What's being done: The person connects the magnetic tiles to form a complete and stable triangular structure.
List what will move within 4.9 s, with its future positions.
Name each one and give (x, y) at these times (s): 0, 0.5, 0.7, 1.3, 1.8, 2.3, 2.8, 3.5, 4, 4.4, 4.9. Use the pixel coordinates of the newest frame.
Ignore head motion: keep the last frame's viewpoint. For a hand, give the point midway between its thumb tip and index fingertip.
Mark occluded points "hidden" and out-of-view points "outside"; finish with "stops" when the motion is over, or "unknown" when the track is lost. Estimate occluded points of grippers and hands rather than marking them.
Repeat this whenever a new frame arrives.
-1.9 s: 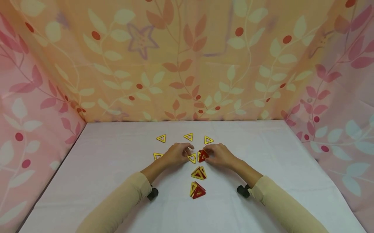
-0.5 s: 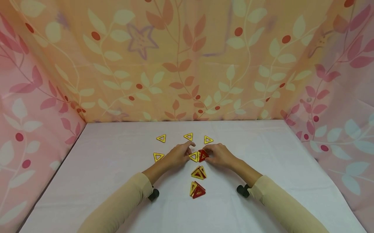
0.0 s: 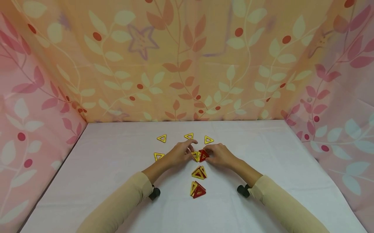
red and yellow magnetic tile pyramid: (203, 155) (203, 156) (203, 156) (202, 156) (202, 155) (202, 155) (202, 155) (199, 157) (197, 160) stops
left hand: (195, 150) (197, 150) (198, 149) (199, 149) (200, 149) (200, 149) (200, 150) (197, 151) (195, 153) (196, 155) (180, 153)
right hand: (203, 156) (203, 156) (203, 156) (203, 156) (203, 156) (203, 156) (203, 156) (201, 157) (200, 160) (200, 161) (207, 149)

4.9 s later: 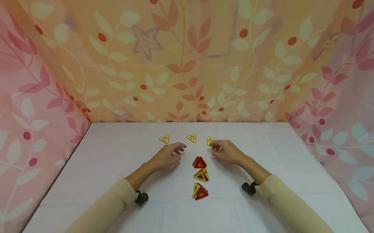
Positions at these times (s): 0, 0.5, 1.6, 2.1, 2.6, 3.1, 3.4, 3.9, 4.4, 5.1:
yellow triangular magnetic tile: (161, 157) (162, 157) (170, 153) (177, 149) (182, 149) (189, 149) (191, 149) (196, 149) stops
yellow triangular magnetic tile: (210, 140) (210, 140) (210, 142) (209, 144) (206, 146) (202, 148) stops
left hand: (183, 154) (158, 157) (170, 151) (177, 144) (182, 143) (189, 144) (192, 144) (196, 144) stops
right hand: (210, 151) (216, 142) (211, 141) (208, 144) (206, 146) (202, 148) stops

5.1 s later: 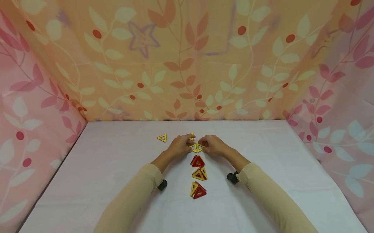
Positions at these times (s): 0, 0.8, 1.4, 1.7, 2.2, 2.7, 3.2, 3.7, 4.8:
left hand: (193, 145) (194, 144) (193, 144) (193, 144) (193, 144) (186, 134) (190, 132) (189, 135) (186, 137)

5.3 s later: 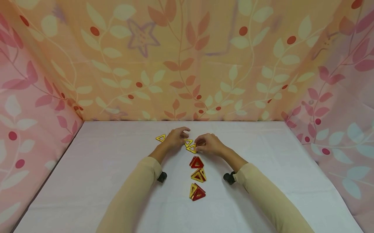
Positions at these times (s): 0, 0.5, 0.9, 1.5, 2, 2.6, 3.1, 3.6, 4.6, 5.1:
left hand: (187, 137) (187, 137) (188, 138) (188, 137) (190, 137) (190, 139) (191, 146) stops

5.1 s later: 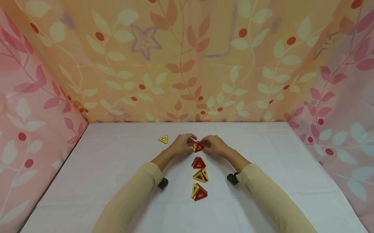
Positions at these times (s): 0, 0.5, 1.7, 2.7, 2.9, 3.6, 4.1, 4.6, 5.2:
yellow triangular magnetic tile: (164, 140) (164, 140) (164, 140) (171, 142) (172, 144) (180, 146) (184, 147) (188, 147) (188, 147)
left hand: (195, 146) (195, 146) (156, 136) (168, 140) (169, 140) (178, 143) (182, 144) (185, 144) (186, 144)

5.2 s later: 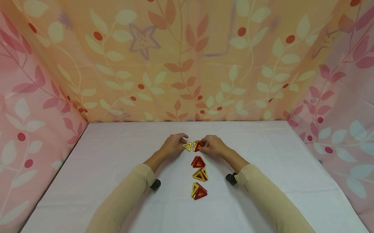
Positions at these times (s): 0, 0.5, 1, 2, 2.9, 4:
left hand: (186, 144) (187, 144) (188, 143) (191, 140) (193, 140) (195, 140)

